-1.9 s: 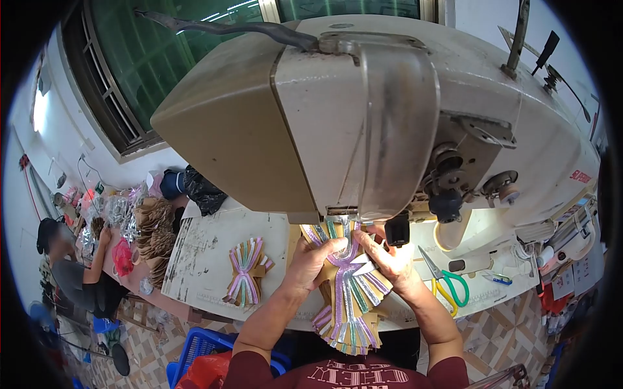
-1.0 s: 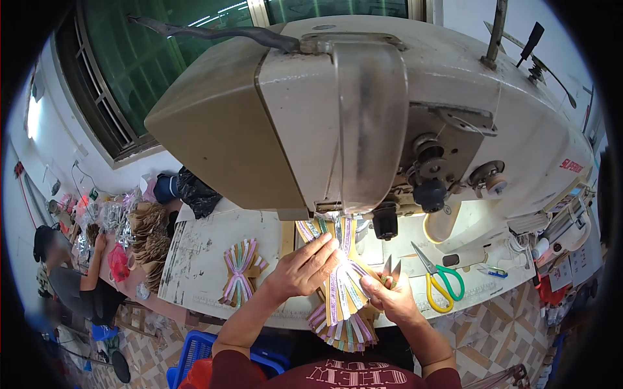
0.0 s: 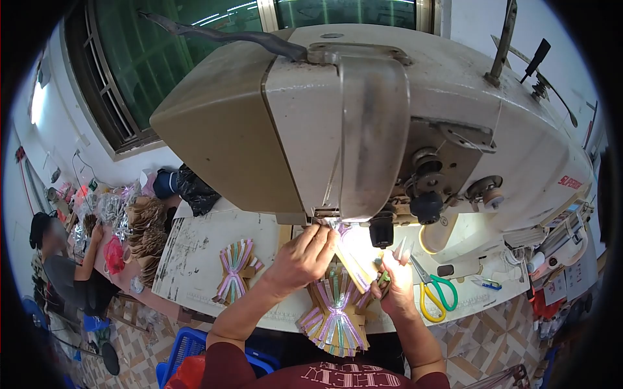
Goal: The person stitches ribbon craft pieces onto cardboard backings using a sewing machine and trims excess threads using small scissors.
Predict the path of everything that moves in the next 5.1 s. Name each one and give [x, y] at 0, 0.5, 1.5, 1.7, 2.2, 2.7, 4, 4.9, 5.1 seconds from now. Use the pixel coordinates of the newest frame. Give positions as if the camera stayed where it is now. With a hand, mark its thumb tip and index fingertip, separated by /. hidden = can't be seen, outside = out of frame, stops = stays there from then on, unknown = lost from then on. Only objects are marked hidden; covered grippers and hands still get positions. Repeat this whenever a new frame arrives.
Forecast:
striped ribbon piece on tan backing: [336, 235] [329, 228] [326, 231] [327, 234] [326, 232] [331, 235] [336, 231] [325, 245] [323, 248]
small thread snips: [388, 267] [390, 265] [575, 215] [572, 222] [524, 270] [431, 281] [413, 285] [400, 286] [401, 267]
left hand: [327, 244]/[331, 232] [325, 244]/[328, 230] [322, 245]/[327, 231] [324, 244]/[329, 229] [344, 251]/[336, 229] [323, 252]/[331, 239] [325, 245]/[330, 237] [299, 204]/[299, 192] [324, 229]/[321, 221]
right hand: [387, 257]/[381, 259] [378, 257]/[372, 258] [579, 208]/[575, 202] [584, 216]/[581, 206] [548, 257]/[544, 237] [436, 270]/[420, 270] [398, 278]/[386, 280] [388, 279]/[376, 284] [386, 262]/[378, 266]

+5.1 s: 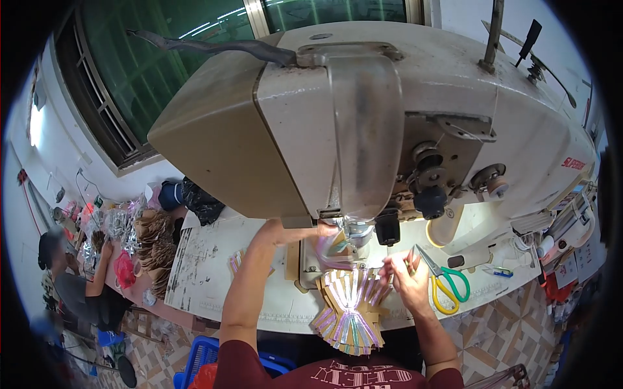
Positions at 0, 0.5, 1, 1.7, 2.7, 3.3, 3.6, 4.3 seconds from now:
striped ribbon piece on tan backing: [331, 248] [351, 276] [348, 273] [346, 256] [337, 240] [342, 232] [343, 232] [350, 234]
small thread snips: [411, 262] [408, 232] [400, 247] [394, 253] [396, 249] [390, 254] [380, 259] [398, 245]
left hand: [331, 229]/[328, 221] [336, 230]/[336, 228] [344, 257]/[349, 253] [341, 241]/[341, 247] [336, 231]/[333, 226] [336, 253]/[338, 237] [328, 247]/[334, 233] [340, 256]/[347, 247]
right hand: [395, 258]/[388, 263] [388, 220]/[383, 226] [378, 246]/[377, 249] [387, 226]/[380, 235] [382, 236]/[380, 239] [367, 254]/[369, 259] [356, 258]/[362, 258] [393, 233]/[390, 237]

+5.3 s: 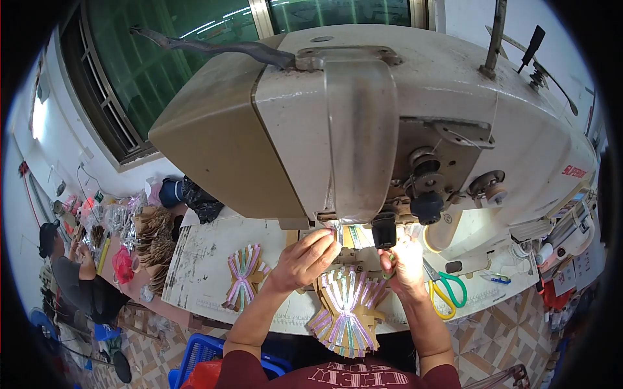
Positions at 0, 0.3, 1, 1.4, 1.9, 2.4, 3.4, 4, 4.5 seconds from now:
striped ribbon piece on tan backing: [350, 234] [341, 228] [296, 212] [247, 270] stops
striped ribbon piece on tan backing: [347, 314] [347, 314] [347, 314] [347, 314] [345, 311] [346, 307] [340, 293] [338, 282] [338, 279]
small thread snips: [396, 253] [394, 250] [396, 255] [395, 269] [367, 286] [377, 283] [362, 275] [369, 268] [383, 292]
left hand: [329, 252]/[337, 243] [327, 239]/[333, 233] [297, 202]/[292, 193] [237, 267]/[233, 258] [332, 298]/[317, 276] [335, 289]/[331, 284] [339, 246]/[335, 248] [337, 235]/[336, 228] [334, 270]/[335, 256]
right hand: [388, 242]/[387, 246] [388, 230]/[383, 240] [390, 239]/[386, 240] [382, 264]/[383, 268] [358, 291]/[361, 275] [364, 283]/[370, 269] [358, 262]/[353, 249] [364, 257]/[361, 240] [356, 302]/[353, 293]

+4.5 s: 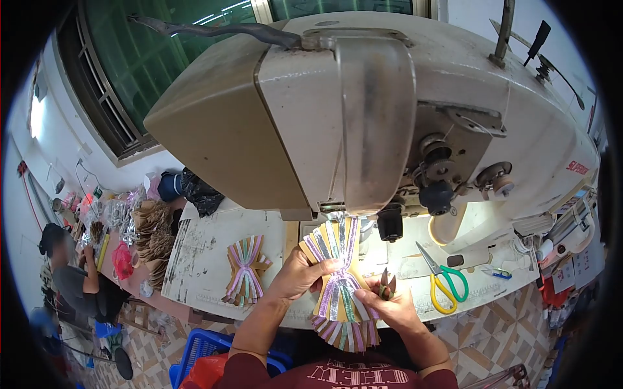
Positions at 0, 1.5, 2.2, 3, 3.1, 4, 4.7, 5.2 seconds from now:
striped ribbon piece on tan backing: [340, 272] [342, 229] [350, 230] [348, 222] [348, 221] [341, 223] [333, 226] [335, 226]
small thread snips: [386, 286] [411, 259] [401, 253] [397, 237] [396, 236] [393, 244] [395, 237] [394, 244]
left hand: [336, 263]/[337, 249] [330, 235]/[330, 240] [330, 233]/[332, 223] [338, 244]/[339, 225] [339, 245]/[341, 224] [330, 239]/[336, 225] [343, 249]/[345, 224] [333, 250]/[339, 237]
right hand: [359, 296]/[356, 287] [398, 254]/[389, 258] [395, 241]/[393, 246] [396, 208]/[396, 206] [395, 203]/[394, 200] [398, 210]/[386, 219] [381, 191]/[378, 189] [400, 209]/[391, 215]

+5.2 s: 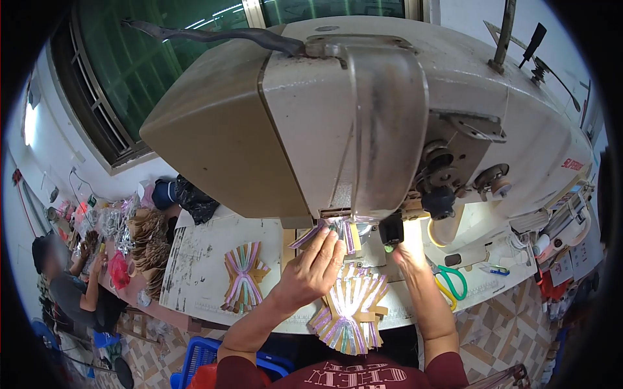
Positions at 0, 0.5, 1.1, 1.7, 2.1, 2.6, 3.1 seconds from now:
striped ribbon piece on tan backing: [334, 231] [337, 230] [339, 226] [328, 244] [322, 255] [342, 270] [346, 265]
small thread snips: [392, 246] [400, 249] [405, 248] [403, 246] [383, 258] [384, 255] [394, 256]
left hand: [332, 255]/[338, 242] [332, 249]/[337, 235] [330, 241]/[336, 230] [317, 210]/[312, 213] [333, 228]/[332, 220] [332, 232]/[335, 231] [337, 259]/[339, 258]
right hand: [397, 211]/[388, 218] [397, 224]/[392, 227] [398, 232]/[393, 234] [384, 246]/[382, 248] [361, 258]/[360, 254] [376, 234]/[375, 237] [387, 227]/[384, 235]

